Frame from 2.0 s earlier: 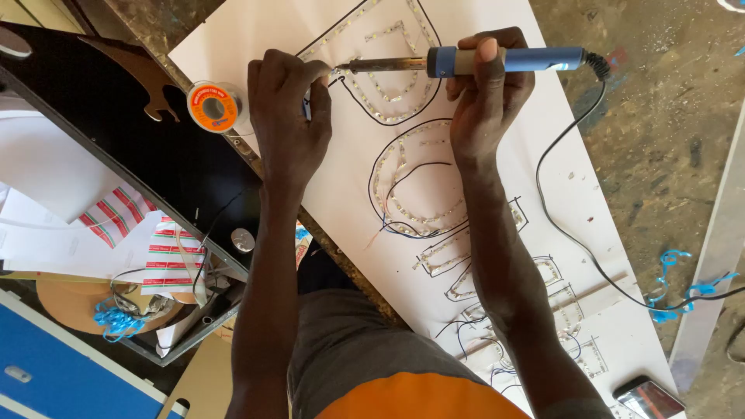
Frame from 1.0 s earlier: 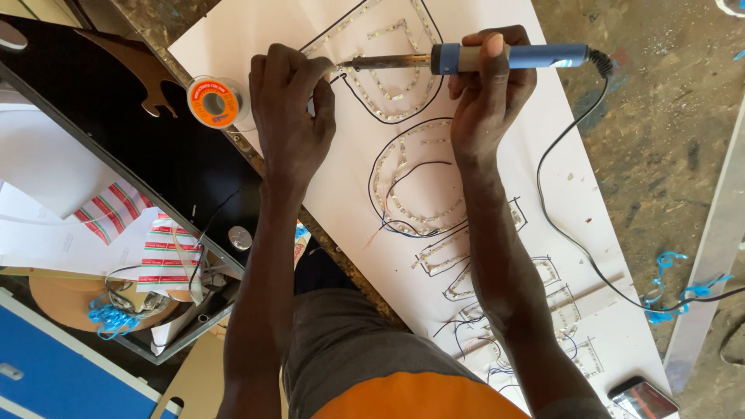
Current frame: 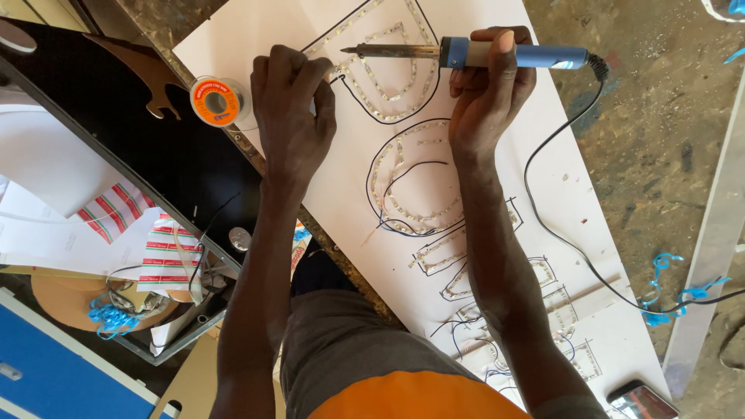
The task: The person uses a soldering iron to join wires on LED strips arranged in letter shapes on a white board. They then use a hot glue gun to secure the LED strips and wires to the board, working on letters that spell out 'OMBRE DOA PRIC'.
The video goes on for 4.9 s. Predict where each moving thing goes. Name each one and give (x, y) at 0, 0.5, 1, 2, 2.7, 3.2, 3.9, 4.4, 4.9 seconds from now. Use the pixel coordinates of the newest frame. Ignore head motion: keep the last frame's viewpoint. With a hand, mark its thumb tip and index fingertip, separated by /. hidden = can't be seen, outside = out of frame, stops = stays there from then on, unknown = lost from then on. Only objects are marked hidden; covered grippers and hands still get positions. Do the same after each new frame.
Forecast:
blue soldering iron: (473, 54) (481, 53) (530, 29) (477, 53) (465, 56) (465, 56) (466, 57) (466, 57) (479, 56)
left hand: (315, 85)/(331, 71) (318, 91)/(334, 72) (405, 143)/(422, 128) (328, 81)/(333, 84) (330, 73)/(332, 79) (325, 79)/(330, 78) (323, 86)/(330, 85) stops
right hand: (511, 38)/(477, 45) (524, 44)/(490, 45) (579, 33)/(532, 54) (525, 37)/(484, 45) (500, 36)/(470, 48) (500, 37)/(471, 48) (500, 37)/(468, 49) (494, 39)/(468, 50) (515, 39)/(483, 48)

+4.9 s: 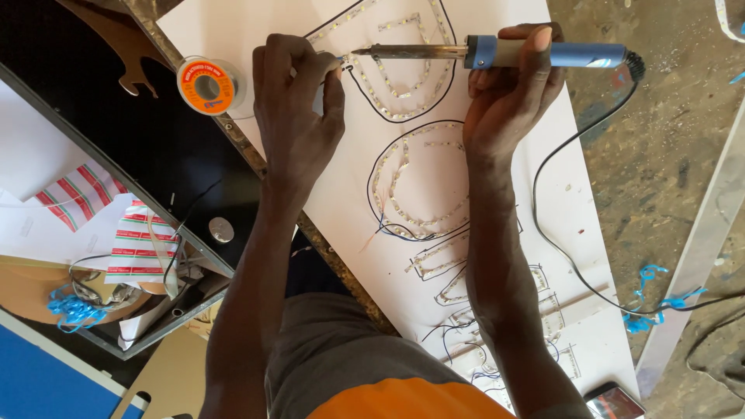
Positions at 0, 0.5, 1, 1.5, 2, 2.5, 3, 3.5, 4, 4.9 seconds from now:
blue soldering iron: (496, 52) (516, 34) (722, 88) (631, 81) (631, 81) (631, 81) (631, 81) (631, 81) (631, 81) hidden
solder spool with orange label: (211, 87) (211, 87) (211, 87) (211, 87) (211, 87) (168, 127) (395, 306) (524, 381) outside outside
left hand: (327, 73)/(336, 71) (329, 68)/(339, 72) (325, 75)/(341, 71) (325, 79)/(336, 80) (275, 92)/(259, 70) (190, 118)/(154, 88) (399, 312)/(406, 281) (493, 395)/(526, 377) outside outside
right hand: (546, 38)/(506, 45) (577, 29)/(529, 19) outside/(733, 86) (653, 126)/(616, 88) (531, 184)/(514, 154) (509, 244)/(494, 216) (405, 322)/(422, 251) (517, 388)/(540, 355) outside outside

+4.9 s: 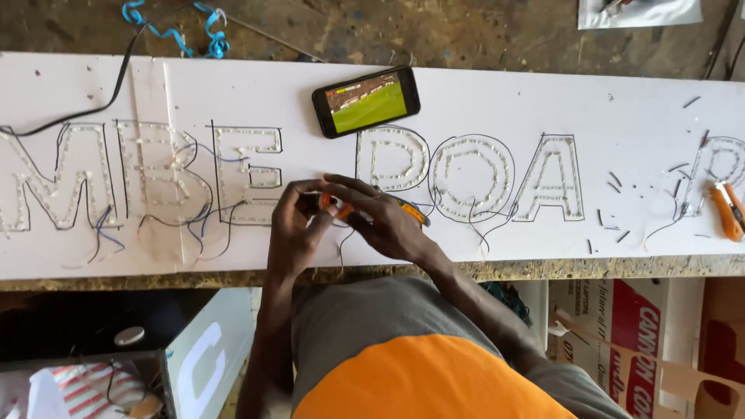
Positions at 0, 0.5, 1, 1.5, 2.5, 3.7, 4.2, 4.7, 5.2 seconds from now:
solder spool with orange label: (334, 205) (303, 172) (247, 180) (228, 173) (316, 262) (312, 202) (319, 229) stops
left hand: (334, 209)/(327, 186) (296, 178)/(288, 162) (244, 180)/(243, 156) (233, 171)/(226, 151) (319, 260)/(288, 227) (303, 201)/(294, 195) (320, 221)/(329, 213) (330, 226)/(328, 212) (325, 220)/(323, 210)
right hand: (342, 214)/(321, 189) (378, 210)/(350, 197) (329, 239)/(306, 230) (328, 252)/(314, 256) (326, 208)/(325, 220) (324, 224)/(327, 227) (326, 222)/(330, 220) (331, 215)/(341, 209) (323, 236)/(322, 213)

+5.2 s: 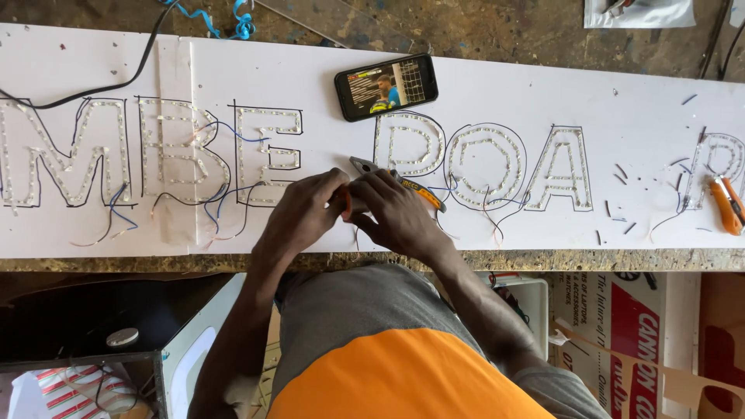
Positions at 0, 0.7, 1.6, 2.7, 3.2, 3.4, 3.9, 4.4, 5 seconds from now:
solder spool with orange label: (347, 203) (396, 173) hidden hidden (496, 46) stops
grey hot glue gun with orange trigger: hidden hidden outside outside outside outside outside (200, 166) (248, 148)
yellowish translucent glue stick: hidden hidden outside outside outside outside (526, 15) (279, 128) (294, 117)
bluish translucent glue stick: hidden hidden outside outside outside outside (511, 31) (282, 139) (296, 127)
left hand: (347, 201)/(347, 190) (364, 191)/(367, 170) outside outside outside outside outside (259, 156)/(240, 141) (309, 164)/(285, 154)
right hand: (347, 215)/(347, 193) (389, 187)/(399, 162) (479, 30)/outside outside outside (571, 19)/outside (466, 124)/(454, 106) (303, 220)/(295, 213) (317, 212)/(320, 214)

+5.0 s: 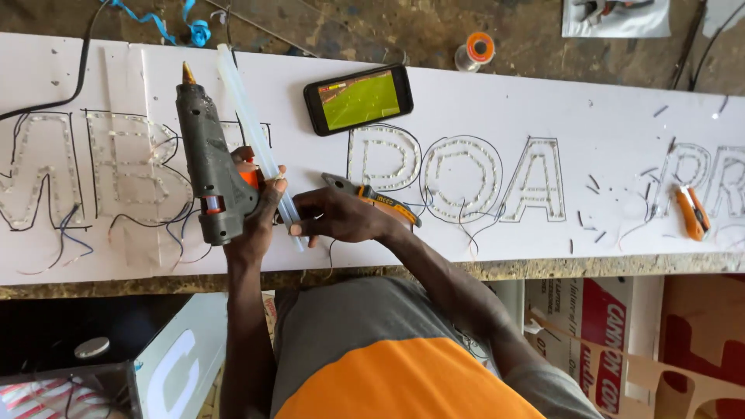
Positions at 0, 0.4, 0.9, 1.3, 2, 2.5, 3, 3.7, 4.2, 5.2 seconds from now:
grey hot glue gun with orange trigger: (212, 169) (177, 179) (209, 151) (212, 157) (223, 158) (196, 156) (184, 155) (172, 145) (188, 135) (165, 116)
yellowish translucent glue stick: (258, 142) (233, 142) (257, 131) (253, 122) (256, 116) (249, 120) (247, 119) (239, 119) (251, 112) (280, 137)
bluish translucent glue stick: (262, 151) (236, 150) (261, 139) (257, 130) (258, 125) (251, 126) (243, 125) (237, 124) (247, 116) (223, 80)
left hand: (281, 181)/(254, 171) (256, 173)/(224, 159) (280, 161)/(252, 151) (281, 172)/(256, 158) (271, 170)/(264, 161) (263, 161)/(248, 150) (258, 158)/(234, 150) (249, 147)/(225, 144) (260, 137)/(237, 134) (247, 108)/(218, 111)
right hand: (290, 232)/(293, 233) (297, 217)/(309, 226) (309, 220)/(311, 221) (305, 214)/(307, 219) (302, 212)/(314, 215) (297, 209)/(309, 216) (304, 206)/(317, 221) (314, 210)/(322, 223) (302, 172)/(307, 185) (337, 197)/(343, 212)

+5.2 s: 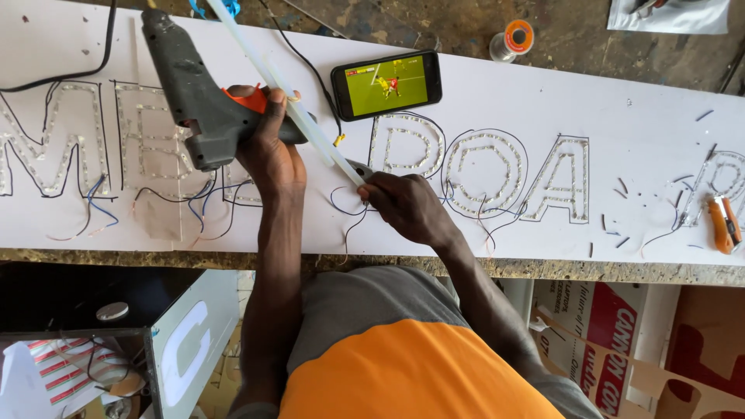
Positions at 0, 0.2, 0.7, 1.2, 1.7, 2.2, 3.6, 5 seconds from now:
grey hot glue gun with orange trigger: (196, 93) (182, 90) (132, 82) (242, 113) (176, 100) (234, 113) (223, 92) (258, 142)
yellowish translucent glue stick: (309, 122) (322, 142) (520, 86) (531, 119) stops
bluish translucent glue stick: (256, 61) (242, 58) (223, 61) (300, 72) (294, 135) (302, 86) (347, 149) (321, 161)
left hand: (276, 89)/(247, 91) (267, 83)/(237, 86) (228, 73)/(202, 69) (324, 124)/(297, 111) (262, 103)/(233, 94) (312, 127)/(296, 111) (280, 88)/(279, 90) (286, 130)/(283, 134)
right hand: (361, 186)/(365, 201) (374, 199)/(376, 198) (503, 158)/(495, 168) (338, 186)/(345, 161) (343, 193)/(335, 196) (346, 184)/(337, 193) (392, 214)/(382, 199) (342, 195)/(322, 172)

